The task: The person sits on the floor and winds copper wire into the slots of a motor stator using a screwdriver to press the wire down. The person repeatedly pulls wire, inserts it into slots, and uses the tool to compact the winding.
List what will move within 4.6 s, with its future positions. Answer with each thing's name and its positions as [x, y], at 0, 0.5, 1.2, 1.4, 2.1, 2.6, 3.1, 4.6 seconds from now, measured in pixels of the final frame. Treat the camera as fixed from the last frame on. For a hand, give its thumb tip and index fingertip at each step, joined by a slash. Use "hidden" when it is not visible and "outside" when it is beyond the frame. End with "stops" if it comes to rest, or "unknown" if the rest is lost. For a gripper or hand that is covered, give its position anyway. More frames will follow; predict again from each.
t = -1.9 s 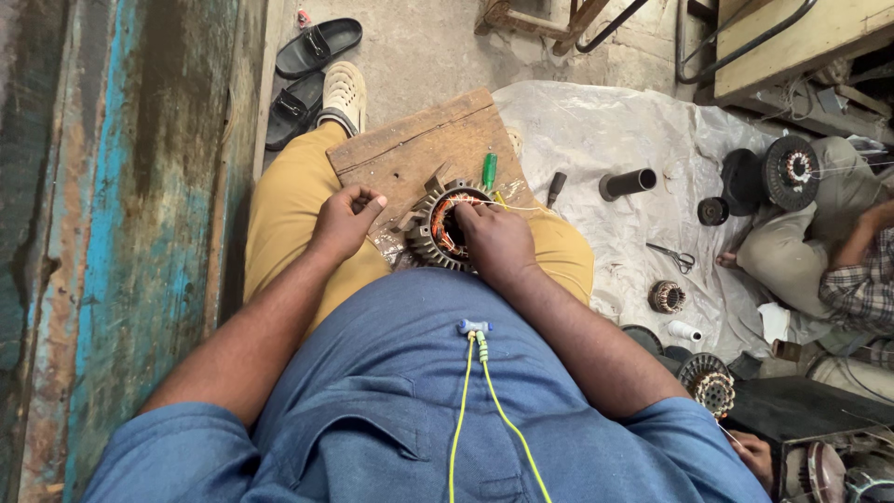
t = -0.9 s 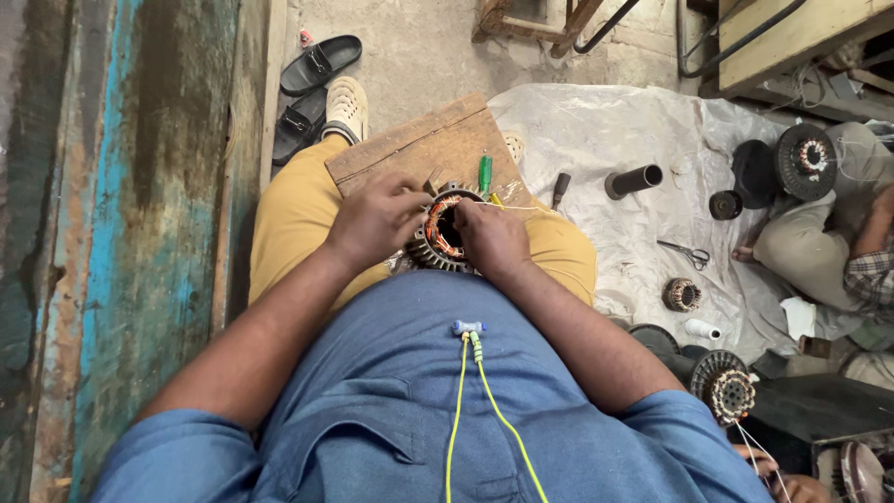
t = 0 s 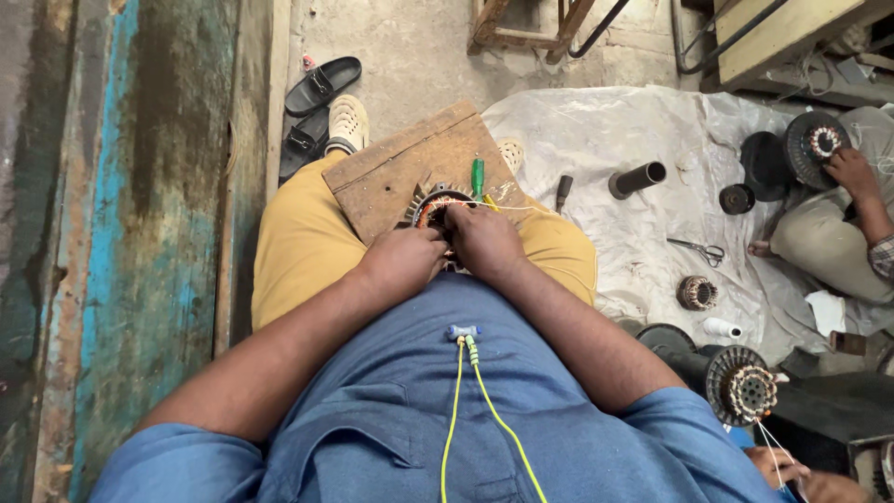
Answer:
yellow-handled screwdriver: [492, 203] [492, 203] [492, 203] [492, 203] [492, 203] [492, 203] [483, 204] [409, 174]
left hand: [443, 262]/[439, 258] [447, 276]/[442, 244] [468, 281]/[433, 251] [471, 282]/[435, 250] [473, 281]/[433, 245] [472, 279]/[438, 235] [471, 279]/[437, 237] [473, 278]/[436, 244]
right hand: [453, 228]/[455, 224] [454, 222]/[458, 220] [453, 220]/[457, 217] [450, 221]/[456, 219] [520, 178]/[525, 178] [521, 195]/[523, 184] [505, 223]/[503, 206] [445, 178]/[447, 159]

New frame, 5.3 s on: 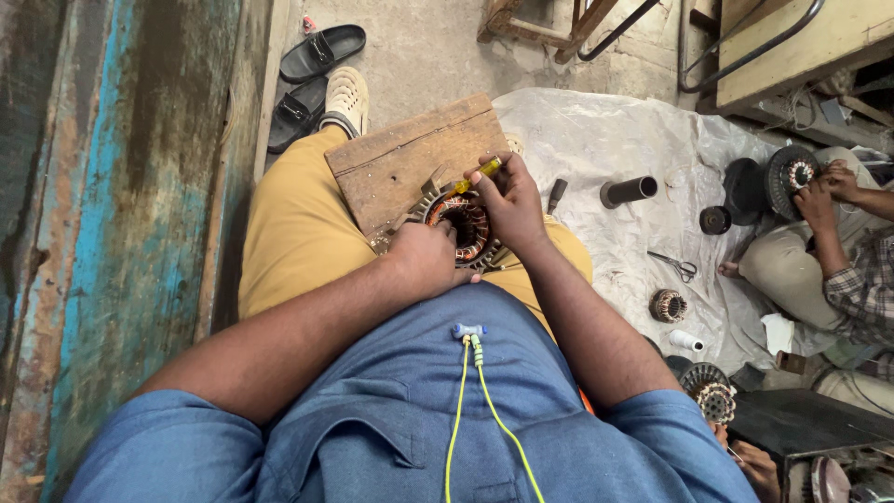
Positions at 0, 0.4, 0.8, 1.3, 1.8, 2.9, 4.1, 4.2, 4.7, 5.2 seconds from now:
yellow-handled screwdriver: [469, 180] [462, 172] [460, 168] [462, 171] [439, 164] [435, 165] [450, 175] [452, 178] [463, 180] [468, 184]
right hand: [476, 175]/[483, 159] [463, 168]/[471, 147] [469, 167]/[474, 149] [478, 170]/[487, 156] [469, 162]/[478, 146] [476, 165]/[487, 151] [477, 177]/[484, 161] [477, 178]/[486, 162] [481, 180]/[488, 163] [482, 192]/[488, 170]

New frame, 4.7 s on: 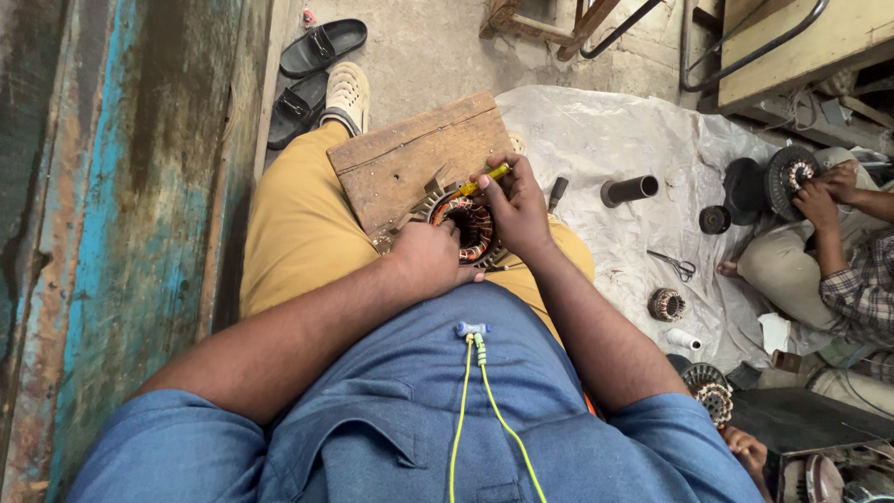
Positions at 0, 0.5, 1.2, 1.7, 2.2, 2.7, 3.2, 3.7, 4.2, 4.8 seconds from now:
left hand: [482, 280]/[444, 241] [482, 281]/[443, 241] [482, 280]/[443, 242] [480, 280]/[444, 239] [478, 280]/[452, 224] stops
right hand: [483, 179]/[491, 162] [484, 191]/[490, 169] [490, 208]/[492, 191] [485, 190]/[487, 164] [480, 174]/[489, 142] [485, 179]/[493, 153] [491, 178]/[498, 160] [486, 174]/[493, 152] stops

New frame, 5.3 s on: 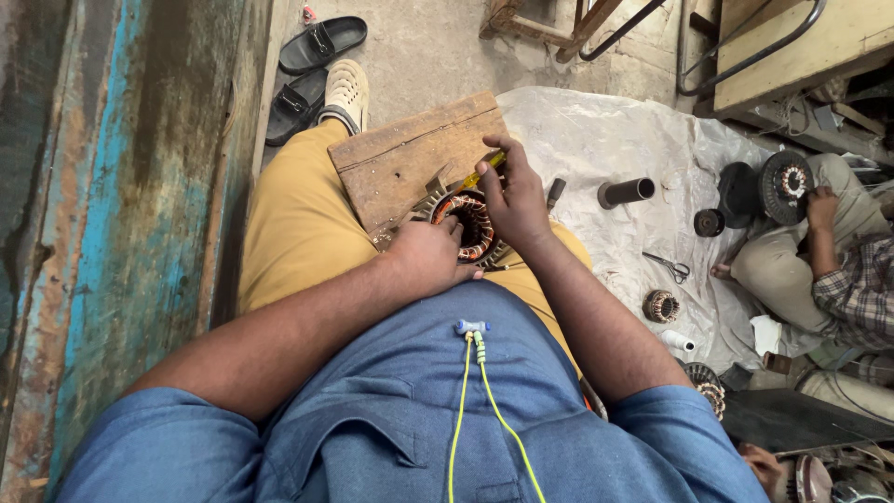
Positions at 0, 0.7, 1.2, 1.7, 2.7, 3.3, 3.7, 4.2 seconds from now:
right hand: [481, 164]/[489, 140] [484, 164]/[492, 138] [490, 167]/[497, 148] [493, 171]/[499, 156] [496, 180]/[503, 169] [498, 177]/[509, 167] [485, 182]/[497, 166] [479, 190]/[491, 174]

